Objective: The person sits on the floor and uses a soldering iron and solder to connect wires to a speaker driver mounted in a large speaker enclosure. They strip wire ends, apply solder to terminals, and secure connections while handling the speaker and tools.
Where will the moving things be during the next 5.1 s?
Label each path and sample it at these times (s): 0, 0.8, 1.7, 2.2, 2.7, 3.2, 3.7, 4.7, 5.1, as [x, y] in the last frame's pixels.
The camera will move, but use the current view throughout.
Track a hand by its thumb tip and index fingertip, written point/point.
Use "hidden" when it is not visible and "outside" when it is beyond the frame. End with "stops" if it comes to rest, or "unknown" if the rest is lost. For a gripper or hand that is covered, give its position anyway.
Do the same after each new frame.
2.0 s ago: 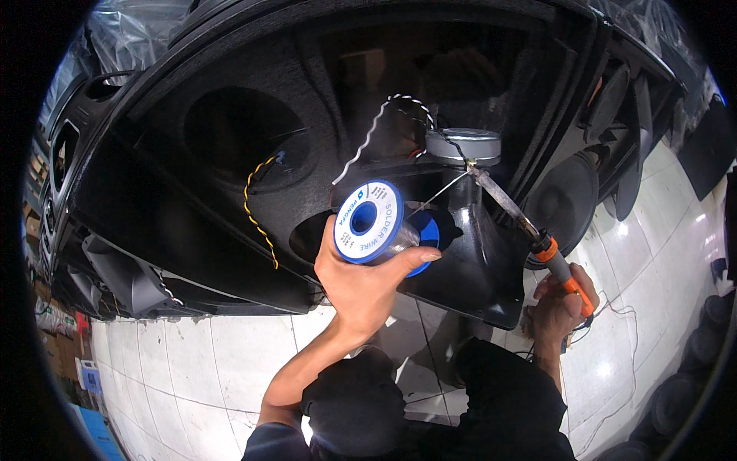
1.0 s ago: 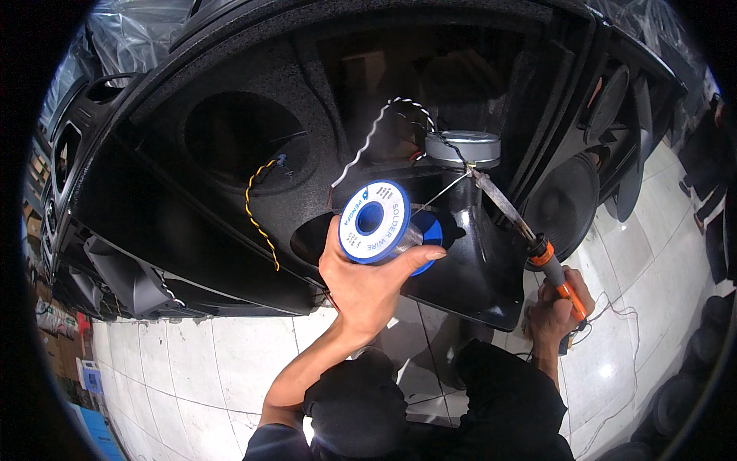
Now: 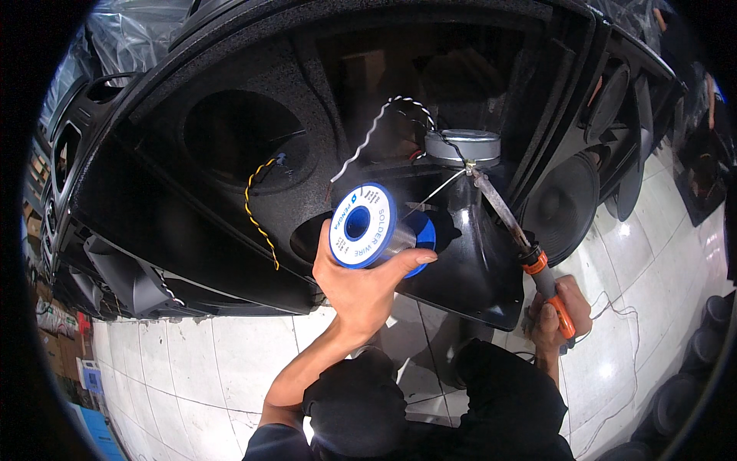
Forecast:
orange and grey soldering iron: [533, 259] [529, 262] [528, 262] [529, 262] [527, 261] [526, 262] [526, 262] [526, 261] [558, 267]
right hand: [540, 306]/[553, 286] [530, 306]/[544, 288] [530, 307]/[544, 292] [531, 307]/[545, 289] [529, 306]/[544, 288] [527, 306]/[543, 288] [527, 306]/[544, 290] [527, 305]/[541, 288] [569, 312]/[561, 293]

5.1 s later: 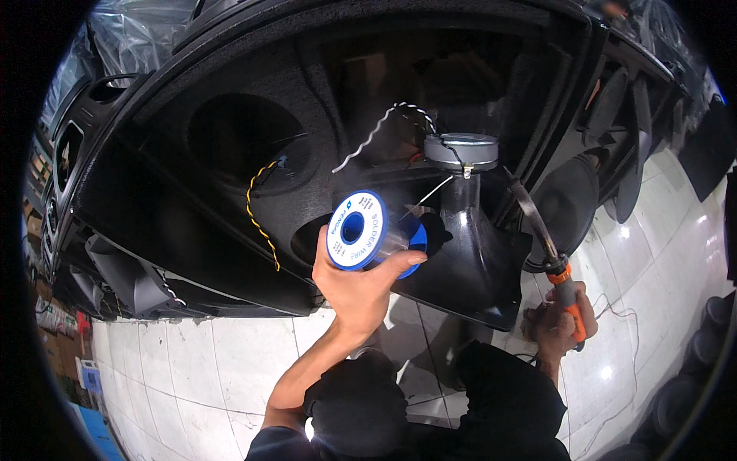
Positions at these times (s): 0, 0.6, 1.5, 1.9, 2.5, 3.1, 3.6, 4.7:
blue and white solder wire spool: [375, 236] [344, 247] [322, 255] [300, 303] [320, 344] [320, 355] [319, 353] [297, 359]
orange and grey soldering iron: [556, 269] [617, 345] [559, 346] [547, 350] [537, 351] stops
black horn speaker with silver driver: [464, 240] [464, 240] [464, 240] [464, 240] [464, 240] [456, 240] [462, 217] [455, 204]
black and white twisted wire: [394, 106] [394, 106] [394, 106] [394, 106] [394, 106] [394, 106] [387, 98] [401, 79]
left hand: [419, 249]/[365, 216] [368, 246]/[323, 226] [330, 250]/[309, 241] [306, 295]/[294, 294] [312, 339]/[322, 346] [319, 352]/[322, 362] [321, 352]/[321, 363] [400, 286]/[389, 250]
right hand: [568, 313]/[560, 294] [639, 362]/[630, 351] [563, 352]/[554, 353] [554, 351]/[541, 348] [559, 309]/[559, 300] [521, 295]/[506, 272] [533, 271]/[529, 252] [540, 230]/[529, 217]

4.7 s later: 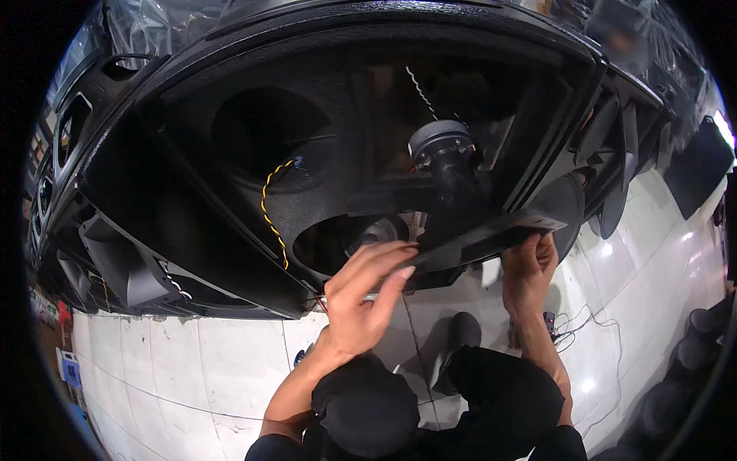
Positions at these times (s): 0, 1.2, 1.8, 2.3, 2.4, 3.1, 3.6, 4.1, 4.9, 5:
black horn speaker with silver driver: [463, 207] [476, 206] [449, 221] [459, 228] [458, 228] [462, 237] stops
black and white twisted wire: [420, 91] [445, 80] [469, 99] [472, 98] [467, 98] [453, 105] [448, 126] [442, 125] [448, 122] [448, 122]
left hand: [411, 280]/[404, 245] [463, 262]/[451, 216] [465, 282]/[469, 276] [464, 281]/[468, 273] [462, 284]/[467, 271] [445, 210]/[431, 211] [469, 156]/[465, 168] [463, 170]/[454, 168] [460, 175]/[456, 162] [462, 175]/[459, 162]
right hand: [534, 234]/[524, 223] [477, 244]/[463, 231] [494, 276]/[484, 273] [586, 281]/[572, 284] [598, 264]/[589, 261] [504, 119]/[500, 114] [479, 197]/[476, 194] [479, 194]/[470, 194] [481, 189]/[476, 190] [480, 189]/[478, 189]

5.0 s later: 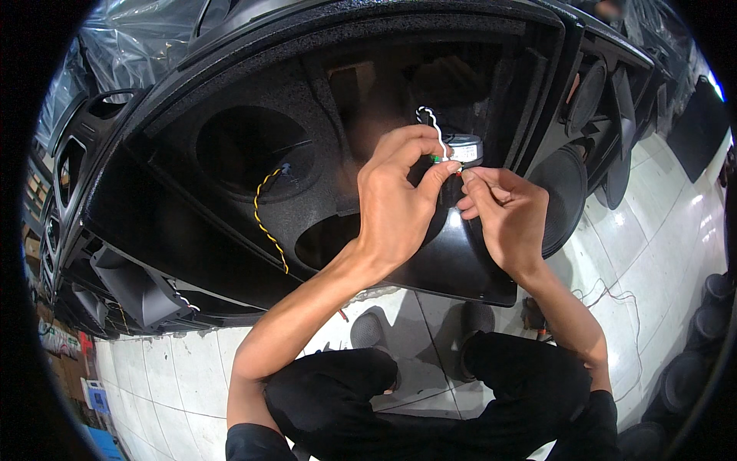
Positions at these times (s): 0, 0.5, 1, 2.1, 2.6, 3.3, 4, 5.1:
left hand: [445, 166]/[439, 153] [456, 159]/[442, 149] [464, 156]/[450, 145] [459, 156]/[448, 144] [462, 158]/[447, 146] [462, 156]/[448, 147] [457, 158]/[442, 142] [327, 366]/[332, 368]
right hand: [466, 177]/[465, 178] [466, 182]/[472, 175] [437, 241]/[435, 225] [459, 190]/[467, 173] [468, 177]/[452, 181] [468, 177]/[458, 186] [482, 183]/[464, 180] [593, 333]/[577, 319]

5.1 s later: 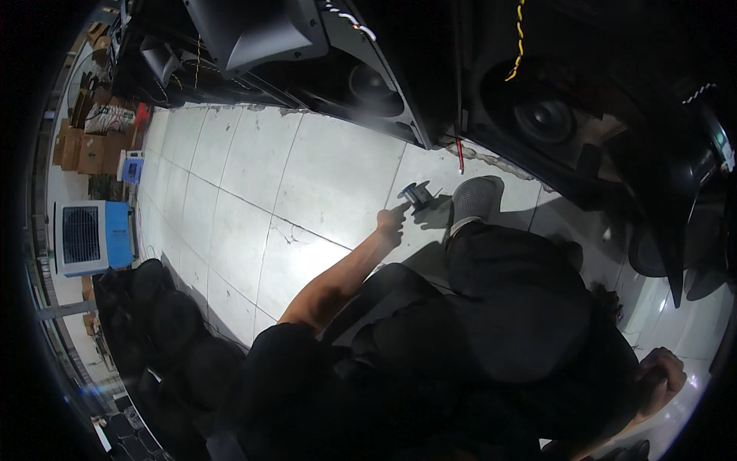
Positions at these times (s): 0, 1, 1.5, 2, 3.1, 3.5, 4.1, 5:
blue and white solder wire spool: [416, 198] [370, 57] [529, 50] [628, 106] [656, 146] [653, 151] [658, 155] [661, 164]
orange and grey soldering iron: [597, 329] [597, 329] [574, 326] [622, 381] [684, 258] [685, 256] [684, 256] [674, 258]
left hand: [405, 203]/[406, 208] [386, 63]/[379, 45] [541, 67]/[519, 33] [640, 161]/[637, 93] [663, 189]/[661, 118] [659, 193]/[659, 129] [661, 199]/[666, 125] [660, 190]/[665, 134]
right hand: [658, 384]/[656, 359] [598, 380]/[604, 376] [561, 337]/[573, 324] [601, 408]/[607, 396] [687, 309]/[693, 275] [686, 309]/[695, 274] [685, 308]/[692, 274] [662, 304]/[679, 285]

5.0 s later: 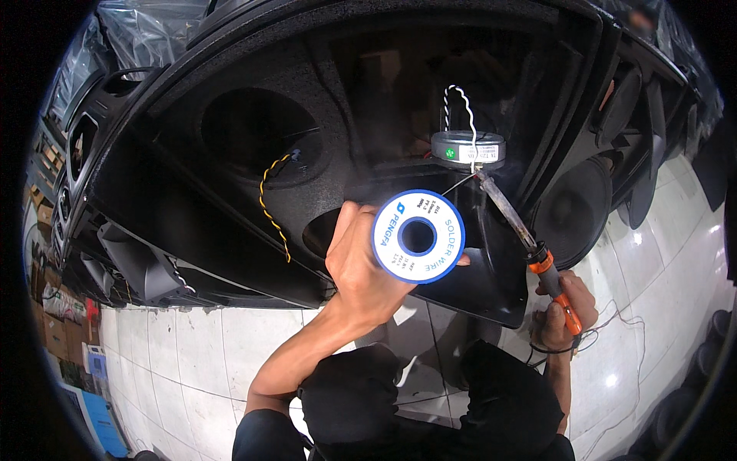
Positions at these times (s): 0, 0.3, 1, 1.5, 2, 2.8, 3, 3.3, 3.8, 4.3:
blue and white solder wire spool: [418, 236] [423, 237] [423, 240] [426, 238] [408, 247] [340, 302] [347, 311] [349, 306] stops
left hand: [443, 250]/[398, 216] [445, 251]/[401, 217] [444, 253]/[400, 220] [450, 253]/[405, 218] [433, 258]/[389, 221] [393, 299]/[383, 275] [395, 303]/[386, 290] [393, 294]/[387, 275] [394, 294]/[385, 268] [394, 294]/[383, 267]
right hand: [547, 308]/[556, 277] [541, 307]/[551, 282] [529, 306]/[544, 281] [530, 305]/[543, 283] [531, 305]/[543, 283] [530, 304]/[543, 283] [528, 301]/[539, 286] stops

